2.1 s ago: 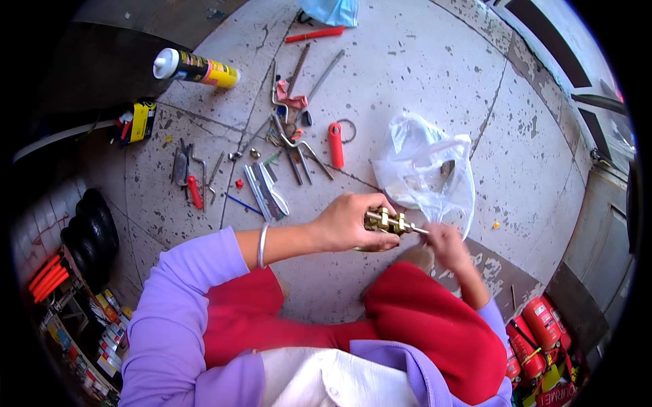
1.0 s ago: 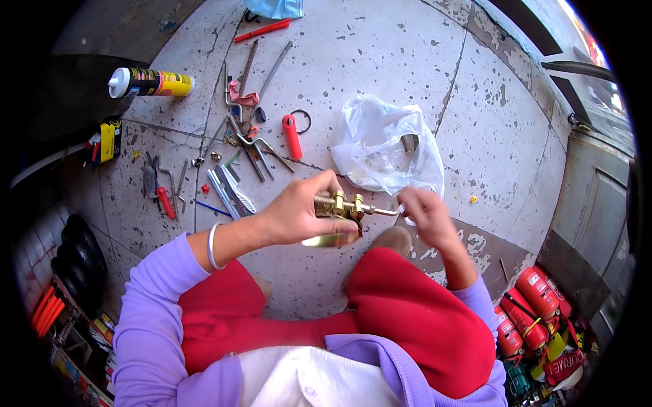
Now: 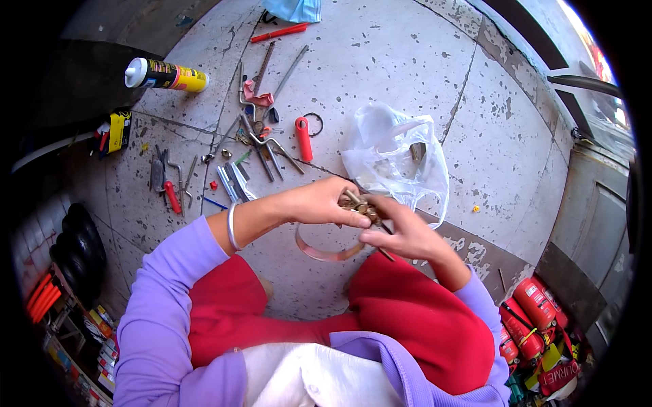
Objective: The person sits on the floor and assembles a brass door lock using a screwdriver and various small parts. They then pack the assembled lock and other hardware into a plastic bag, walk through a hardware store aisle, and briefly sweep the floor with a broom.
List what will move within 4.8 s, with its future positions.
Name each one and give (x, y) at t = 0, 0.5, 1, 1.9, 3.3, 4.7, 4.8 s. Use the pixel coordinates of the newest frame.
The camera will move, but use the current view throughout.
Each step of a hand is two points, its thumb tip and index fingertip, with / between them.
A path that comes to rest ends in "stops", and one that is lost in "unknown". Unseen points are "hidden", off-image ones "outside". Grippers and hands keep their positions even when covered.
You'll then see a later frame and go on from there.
small brass band clamp with crank screw: (341, 226) (383, 231) (381, 329) (444, 244) (428, 258) stops
white plastic bag: (395, 159) (395, 159) (395, 159) (395, 159) (391, 132) (364, 152) (367, 156)
left hand: (368, 227)/(355, 214) (363, 197)/(338, 224) outside/(346, 397) (265, 173)/(267, 162) (376, 140)/(379, 125) (359, 140)/(349, 124) (359, 141)/(350, 125)
right hand: (364, 236)/(365, 205) (439, 207)/(413, 246) outside/(453, 398) (456, 229)/(455, 244) (408, 153)/(410, 149) (388, 210)/(382, 202) (384, 212)/(379, 204)

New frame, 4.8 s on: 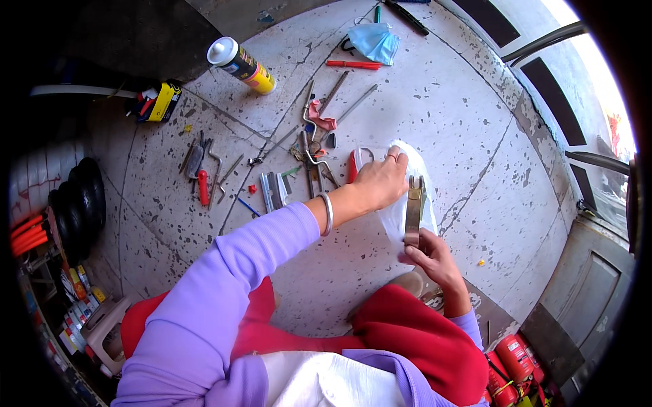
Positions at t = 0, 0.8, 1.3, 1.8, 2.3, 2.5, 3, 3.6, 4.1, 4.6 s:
white plastic bag: (410, 197) (392, 188) (396, 177) stops
large brass band clamp: (414, 214) (451, 235) (393, 243) (269, 245) (272, 251) (270, 248) (279, 272) (291, 272) (349, 271) (356, 263)
bent metal crank rod: (322, 163) (322, 163) (322, 163) (322, 163) (322, 160) (325, 174) (334, 174) (392, 179) stops
left hand: (401, 182)/(396, 165) (378, 175)/(378, 165) (282, 251)/(296, 245) (241, 227)/(242, 254) (254, 235)/(256, 261) (252, 233)/(256, 257) (273, 260)/(276, 281) (290, 258)/(288, 282) (248, 189)/(245, 188) (233, 183)/(222, 172)
right hand: (410, 249)/(406, 241) (475, 290)/(470, 291) (438, 297)/(443, 304) (339, 202)/(351, 203) (338, 177)/(344, 170) (334, 174)/(341, 169) (339, 179)/(345, 175) (418, 201)/(421, 172) (366, 261)/(372, 259) (363, 250)/(372, 249)

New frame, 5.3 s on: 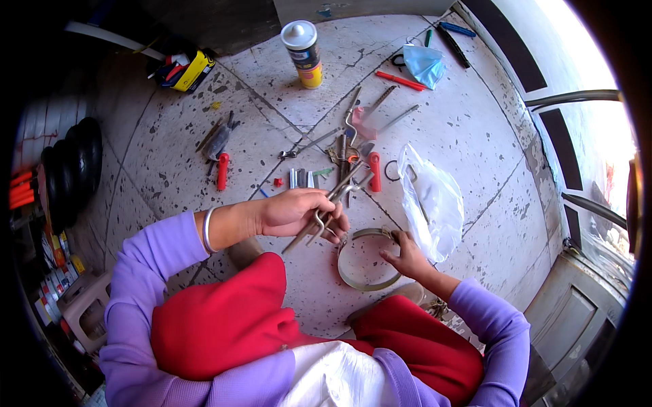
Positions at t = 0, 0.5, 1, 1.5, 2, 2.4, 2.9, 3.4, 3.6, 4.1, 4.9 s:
white plastic bag: (432, 203) (432, 203) (432, 206) (450, 202) (448, 197) (449, 209) (412, 215) (424, 233) (436, 237) (444, 239) (462, 237)
large brass band clamp: (371, 258) (381, 251) (381, 251) (381, 251) (443, 258) (461, 191) (416, 237) (429, 237) (440, 237) (440, 239) (459, 234)
bent metal crank rod: (418, 195) (418, 195) (419, 203) (439, 198) (438, 195) (429, 203) (419, 213) (408, 222) (415, 222) (426, 225) hidden
pair of bent metal crank rods: (324, 212) (382, 274) (427, 184) (448, 199) (446, 195) (439, 204) (429, 215) (420, 227) (429, 225) (438, 227) hidden
left hand: (329, 203)/(336, 218) (373, 272)/(357, 281) (413, 154)/(406, 158) (417, 190)/(423, 185) (416, 183)/(420, 188) (420, 187)/(431, 166) (432, 238)/(455, 221) (384, 234)/(409, 207) (376, 243)/(398, 210) (384, 222)/(398, 199) (407, 208)/(421, 234)
right hand: (383, 251)/(394, 235) (375, 287)/(377, 267) (424, 201)/(423, 201) (407, 243)/(412, 232) (462, 235)/(463, 223) (476, 203)/(472, 201) (429, 235)/(428, 214) (454, 255)/(452, 255) (453, 265)/(453, 262) (426, 278)/(421, 273) (395, 268)/(397, 248)

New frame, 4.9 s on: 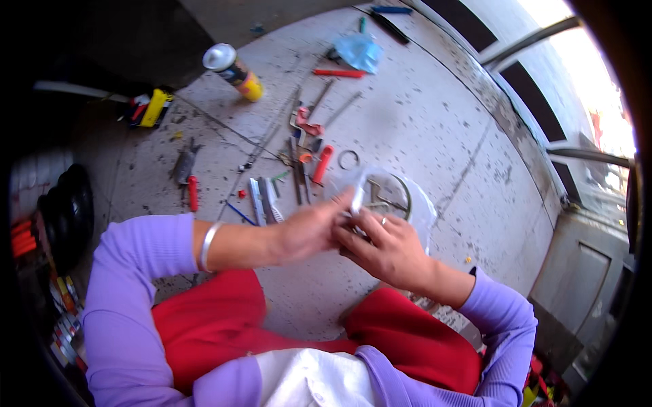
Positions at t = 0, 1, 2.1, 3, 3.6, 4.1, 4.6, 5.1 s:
white plastic bag: (392, 203) (341, 202) stops
large brass band clamp: (385, 200) (353, 211) stops
silver metal channel strips: (261, 200) (261, 200) (268, 202) (281, 199) (261, 197) (265, 198) (361, 178) (408, 206)
white-handled folding knife: (274, 203) (274, 203) (280, 202) (260, 197) (246, 193) (249, 193) (223, 169) (218, 190)
pair of dark metal tubes: (301, 180) (301, 180) (301, 180) (302, 175) (289, 192) (265, 179) (330, 139) (398, 179)
left hand: (347, 190)/(374, 216) (267, 238)/(266, 236) (275, 222)/(285, 214) (268, 205)/(269, 197) (259, 192)/(262, 191) (261, 197)/(267, 194) (230, 182)/(235, 180) (298, 227)/(292, 209)
right hand: (353, 255)/(346, 234) (307, 120)/(302, 116) (292, 236)/(290, 227) (303, 195)/(320, 193) (290, 201)/(298, 202) (279, 204)/(284, 214) (361, 195)/(354, 194) (393, 217)/(387, 202)

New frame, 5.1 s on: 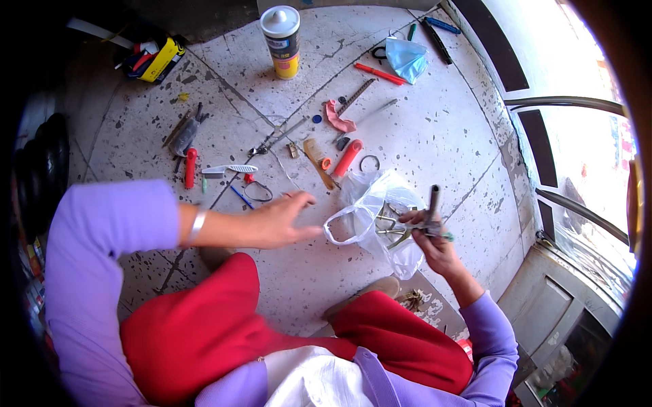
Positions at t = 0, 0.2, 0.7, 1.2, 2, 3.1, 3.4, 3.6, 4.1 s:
white plastic bag: (383, 219) (398, 213) (381, 214) (373, 211) (375, 214) (354, 235) stops
silver metal channel strips: (430, 228) (397, 230) (384, 224) (388, 228) (378, 219) (376, 238) (371, 238) (371, 238) hidden
pair of dark metal tubes: (433, 205) (382, 217) hidden hidden hidden hidden hidden hidden hidden
pair of long flat metal bars: (366, 106) (366, 106) (366, 106) (358, 95) (402, 220) hidden hidden hidden hidden
long silver metal latch: (278, 137) (278, 137) (278, 137) (278, 137) (278, 137) (278, 137) (296, 135) (275, 137) (255, 133)
left hand: (314, 226)/(306, 205) (362, 223)/(356, 217) (346, 247)/(359, 227) (349, 253)/(361, 238) (355, 224)/(364, 197) (345, 294)/(364, 269) (285, 172)/(287, 148) (268, 154)/(270, 139) (243, 131)/(267, 144)
right hand: (411, 233)/(408, 219) (390, 239)/(387, 224) (395, 169)/(392, 164) (368, 114)/(364, 107) (400, 225)/(403, 213) (325, 135)/(318, 128) (320, 133)/(317, 130) (314, 124)/(311, 119) (293, 160)/(300, 151)

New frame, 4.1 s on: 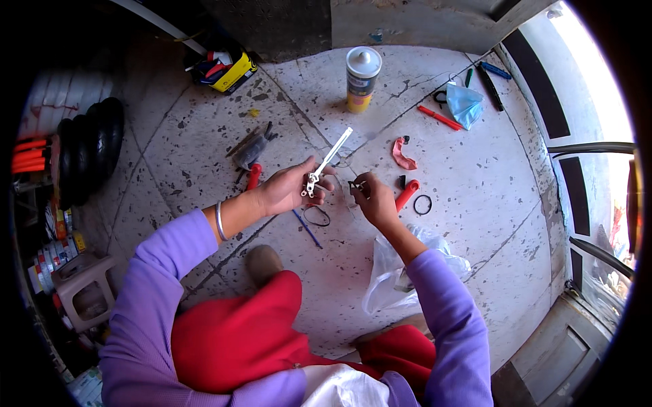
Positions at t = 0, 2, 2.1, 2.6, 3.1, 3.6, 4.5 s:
long silver metal latch: (327, 162) (350, 252) (350, 253) (356, 258) (355, 260) (359, 259) (357, 253)
bunch of dark rods with gray packet: (251, 149) (251, 149) (251, 149) (254, 150) (254, 141) (235, 137) (233, 135)
left hand: (314, 157)/(334, 173) (340, 216)/(337, 214) (318, 195)/(315, 191) (243, 143)/(237, 136) (261, 151)/(252, 139) (243, 132)/(241, 137) (238, 139)/(227, 128)
right hand: (353, 191)/(360, 184) (378, 260)/(388, 258) (379, 260)/(388, 257) (378, 265)/(387, 260) (376, 265)/(385, 260) (380, 267)/(389, 262) (379, 260)/(386, 255)

